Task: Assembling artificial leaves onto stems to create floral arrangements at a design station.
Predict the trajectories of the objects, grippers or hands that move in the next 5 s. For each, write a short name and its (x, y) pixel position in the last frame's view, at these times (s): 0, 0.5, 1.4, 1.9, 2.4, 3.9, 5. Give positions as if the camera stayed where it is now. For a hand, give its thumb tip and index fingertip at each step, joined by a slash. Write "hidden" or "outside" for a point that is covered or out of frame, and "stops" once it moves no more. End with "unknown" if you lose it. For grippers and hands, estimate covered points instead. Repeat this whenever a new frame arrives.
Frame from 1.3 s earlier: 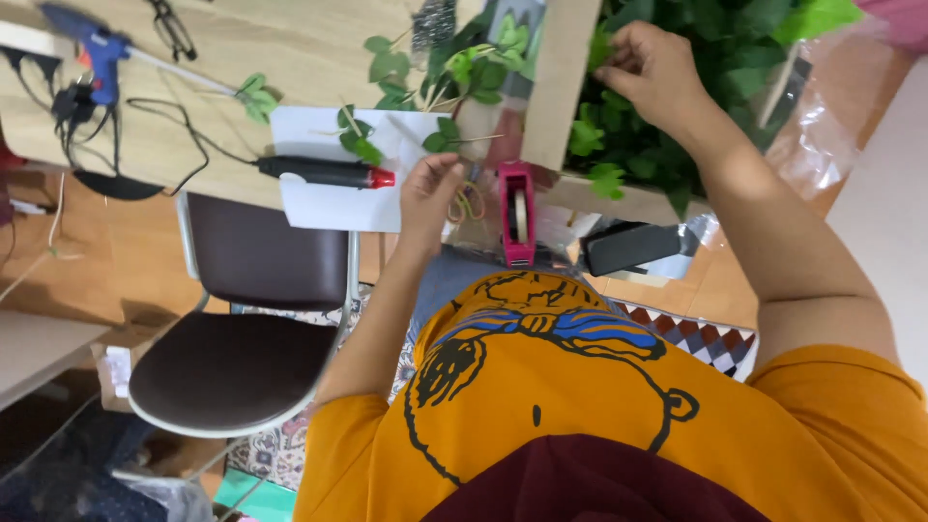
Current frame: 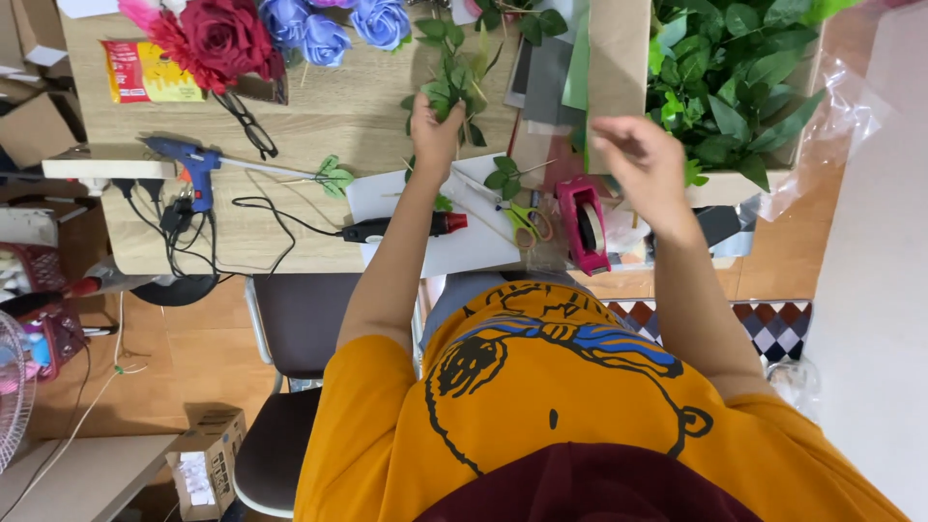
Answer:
bunch of light green leaf sprigs: (454, 75) (499, 132) (498, 134) (519, 139) (599, 131) (596, 114) (738, 98)
left hand: (460, 104)/(447, 92) (495, 164)/(493, 140) (500, 156)/(491, 144) (523, 164)/(510, 161) (606, 161)/(597, 140) (618, 142)/(610, 118) (736, 132)/(734, 67)
right hand: (599, 140)/(595, 122) (509, 89)/(492, 64) (838, 21)/(873, 10) (773, 52)/(803, 14) (679, 143)/(707, 65) (787, 1)/outside (888, 97)/outside

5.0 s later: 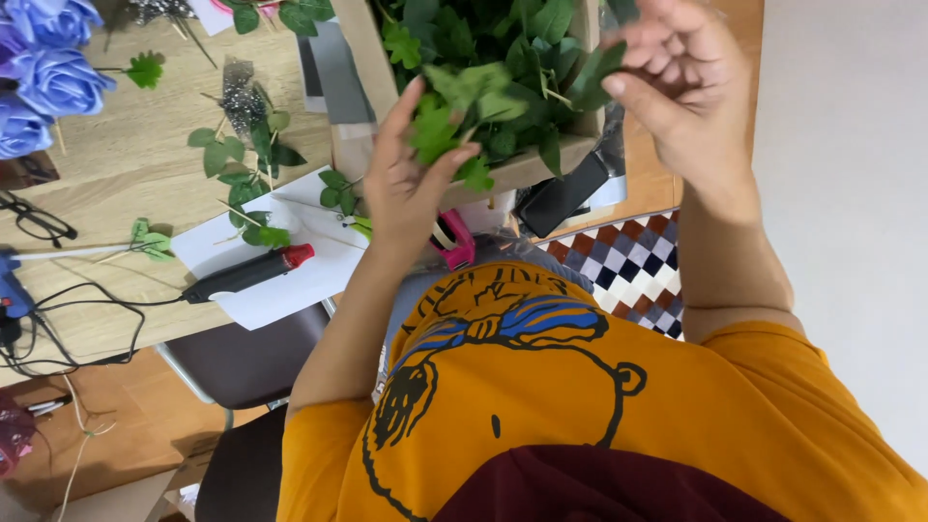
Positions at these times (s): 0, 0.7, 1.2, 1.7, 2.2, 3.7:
bunch of light green leaf sprigs: (454, 110) (459, 118) (437, 139) (406, 144) hidden hidden
dark green leaf on a stem: hidden hidden (667, 72) (590, 115) (525, 147) (247, 136)
left hand: (464, 150)/(415, 89) (482, 145)/(444, 87) (460, 151)/(406, 101) (434, 145)/(420, 114) (499, 153)/(468, 101) (258, 177)/(251, 177)
right hand: (603, 80)/(635, 7) (574, 140)/(571, 79) (626, 77)/(632, 57) (598, 117)/(572, 110) (497, 166)/(484, 119) (325, 219)/(312, 176)

